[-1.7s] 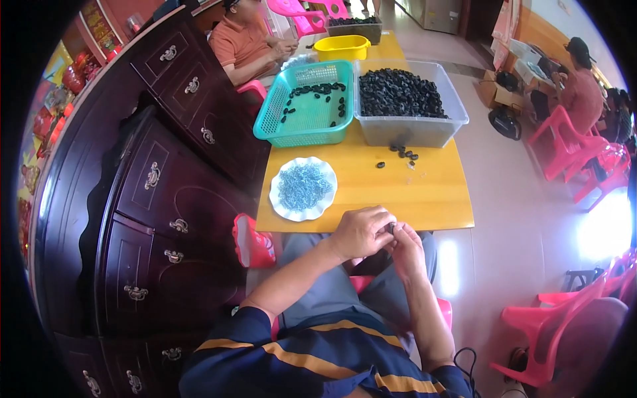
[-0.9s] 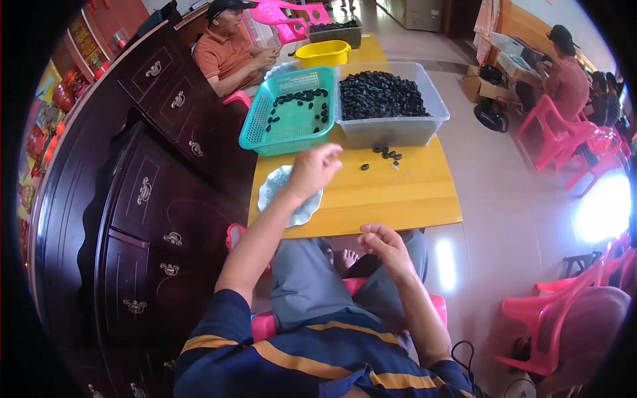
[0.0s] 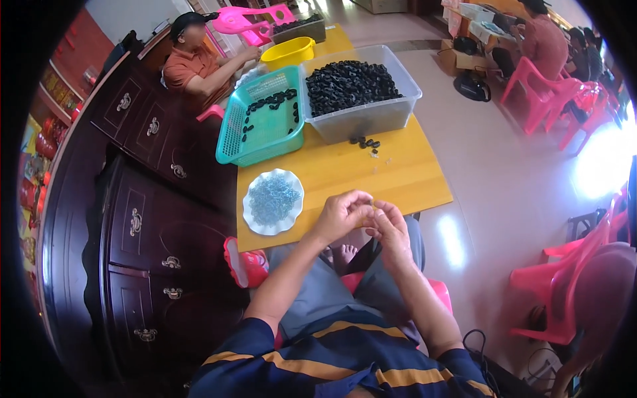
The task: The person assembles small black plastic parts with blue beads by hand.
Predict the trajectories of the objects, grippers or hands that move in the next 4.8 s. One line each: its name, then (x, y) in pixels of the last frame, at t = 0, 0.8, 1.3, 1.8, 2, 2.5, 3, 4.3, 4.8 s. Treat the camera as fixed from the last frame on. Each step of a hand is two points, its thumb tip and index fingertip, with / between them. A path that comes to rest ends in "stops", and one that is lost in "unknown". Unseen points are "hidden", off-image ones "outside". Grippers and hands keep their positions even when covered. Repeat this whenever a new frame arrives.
small black oval plastic shell: (353, 173) (376, 210) (376, 209) (376, 207) (373, 209) (367, 211) stops
small black oval plastic shell: hidden hidden hidden hidden hidden hidden hidden (377, 144) (363, 160)
left hand: (368, 207)/(368, 199) (372, 214)/(377, 202) (374, 173)/(371, 165) (363, 185)/(365, 184) (357, 204)/(361, 201) (358, 208)/(359, 205) (367, 210)/(372, 206) (373, 150)/(373, 149) (362, 165)/(360, 162)

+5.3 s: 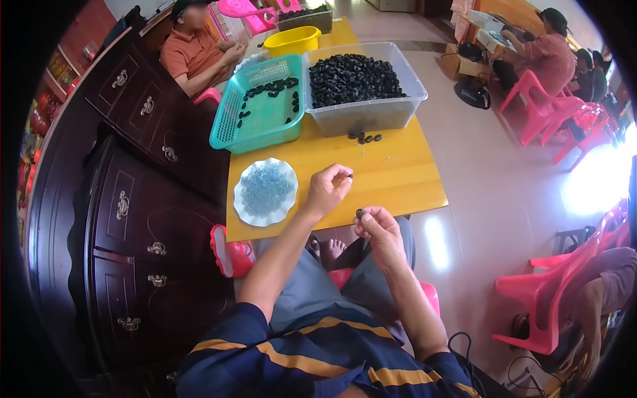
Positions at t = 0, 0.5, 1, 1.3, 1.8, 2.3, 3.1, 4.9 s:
small black oval plastic shell: (360, 213) (359, 214) (361, 213) (357, 214) (354, 217) (352, 220) (355, 221) (350, 229)
small black oval plastic shell: (350, 176) (350, 185) (349, 196) (349, 204) (349, 214) (349, 218) (352, 218) (349, 228)
left hand: (349, 181)/(347, 178) (343, 212)/(345, 206) (341, 189)/(340, 187) (343, 204)/(347, 200) (344, 213)/(347, 209) (343, 216)/(346, 213) (345, 218)/(348, 215) (347, 234)/(346, 219)
right hand: (365, 215)/(363, 212) (365, 216)/(362, 213) (366, 215)/(363, 212) (364, 216)/(360, 214) (359, 219)/(356, 216) (355, 222)/(355, 220) stops

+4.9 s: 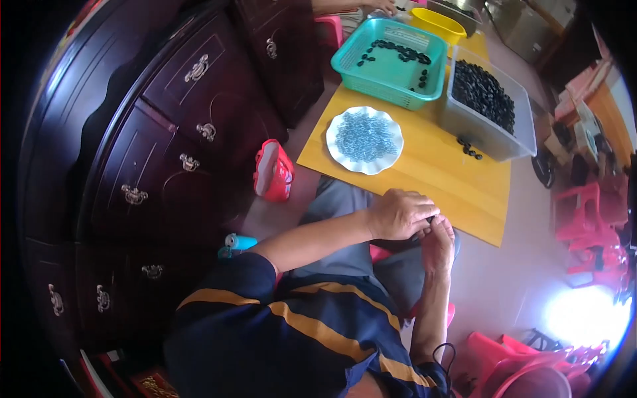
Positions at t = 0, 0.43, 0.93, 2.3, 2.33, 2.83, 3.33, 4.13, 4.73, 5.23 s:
small black oval plastic shell: (431, 219) (451, 203) hidden hidden hidden hidden hidden hidden hidden hidden
small black oval plastic shell: (430, 218) (450, 202) hidden hidden hidden hidden hidden hidden hidden hidden
white scalloped plate of blue beads: (364, 139) (364, 139) (364, 139) (347, 140) (347, 140) (345, 140) (357, 140) (385, 138) stops
left hand: (428, 222)/(437, 209) (418, 232)/(425, 212) (411, 257)/(412, 254) (310, 135)/(309, 125) (310, 135)/(309, 125) (310, 136)/(310, 125) (322, 136)/(322, 125) (361, 116)/(363, 111) (476, 121)/(491, 123) (470, 100)/(470, 102)
right hand: (437, 219)/(435, 217) (450, 206)/(444, 204) (417, 83)/(416, 87) (398, 153)/(399, 144) (398, 152)/(400, 142) (385, 145)/(385, 140) (435, 160)/(437, 156) (472, 174)/(474, 171) (516, 149)/(523, 141) (513, 145)/(514, 143)

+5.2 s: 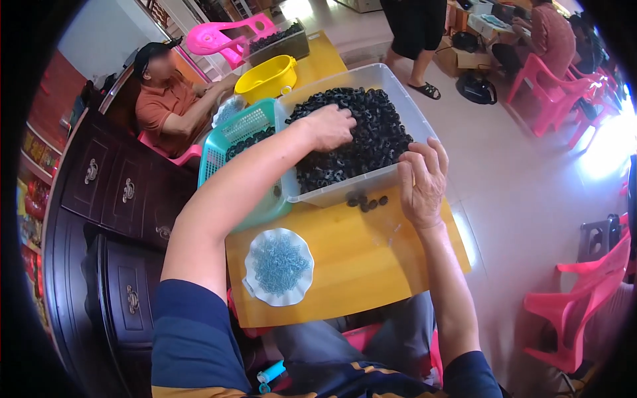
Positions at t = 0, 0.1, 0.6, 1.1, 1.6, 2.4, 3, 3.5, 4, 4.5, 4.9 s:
handful of black plastic parts: hidden hidden hidden hidden (365, 141) (344, 114) (382, 236) (382, 243) (372, 247) (378, 243) (377, 242)
left hand: (337, 141)/(339, 140) (336, 127)/(339, 125) (359, 175)/(352, 142) (372, 163)/(362, 142) (371, 147)/(365, 141) (363, 116)/(344, 99) (389, 237)/(378, 228) (387, 247)/(379, 233) (380, 260)/(364, 227) (380, 261)/(372, 233) (377, 267)/(369, 240)
right hand: (406, 163)/(406, 159) (405, 162)/(405, 158) (405, 164)/(405, 159) (352, 253)/(353, 237) (344, 275)/(341, 266) (379, 235)/(381, 231) (395, 238)/(397, 229) (398, 240)/(399, 222) (394, 237)/(397, 220) (394, 225)/(396, 210) (392, 226)/(394, 211)

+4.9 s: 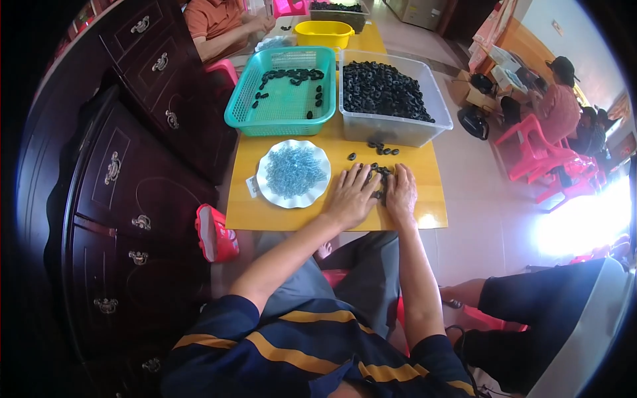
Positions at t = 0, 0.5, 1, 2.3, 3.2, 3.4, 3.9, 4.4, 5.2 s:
handful of black plastic parts: (381, 181) (368, 180) (379, 183) (385, 183) stops
small bunch of black plastic parts: hidden hidden hidden hidden hidden (354, 252) (359, 247) (356, 249) (392, 142)
left hand: (375, 202)/(377, 176) (353, 218)/(355, 196) (359, 201)/(356, 172) (371, 199)/(371, 182) (359, 257)/(362, 251) (346, 244)/(355, 243) (326, 226)/(332, 221) (338, 245)/(345, 234) (325, 220)/(324, 219)
right hand: (393, 176)/(398, 166) (391, 167)/(400, 158) (422, 177)/(420, 169) (374, 225)/(357, 220) (359, 235)/(348, 232) (363, 239)/(352, 235) (371, 232)/(348, 221) (366, 230)/(342, 221) (406, 135)/(394, 127)

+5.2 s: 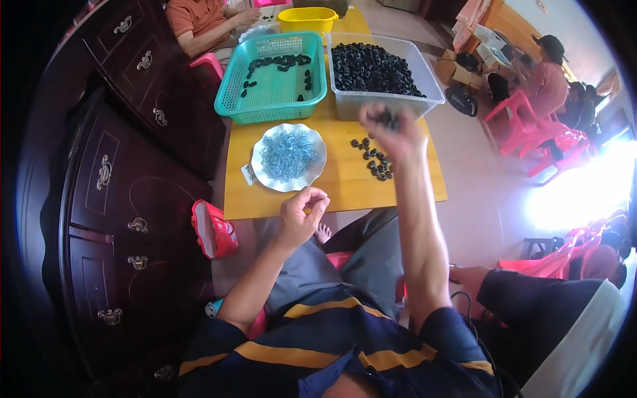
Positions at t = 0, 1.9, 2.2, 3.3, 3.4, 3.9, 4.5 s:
left hand: (325, 201)/(323, 199) (346, 193)/(347, 186) (346, 193)/(347, 186) (345, 192)/(346, 185) (345, 192)/(347, 185) (360, 195)/(361, 191) (349, 193)/(348, 193)
right hand: (397, 111)/(385, 104) (403, 165)/(400, 160) (400, 164)/(396, 160) (399, 166)/(403, 166) (401, 165)/(405, 165) (366, 195)/(368, 189) (387, 178)/(385, 170)

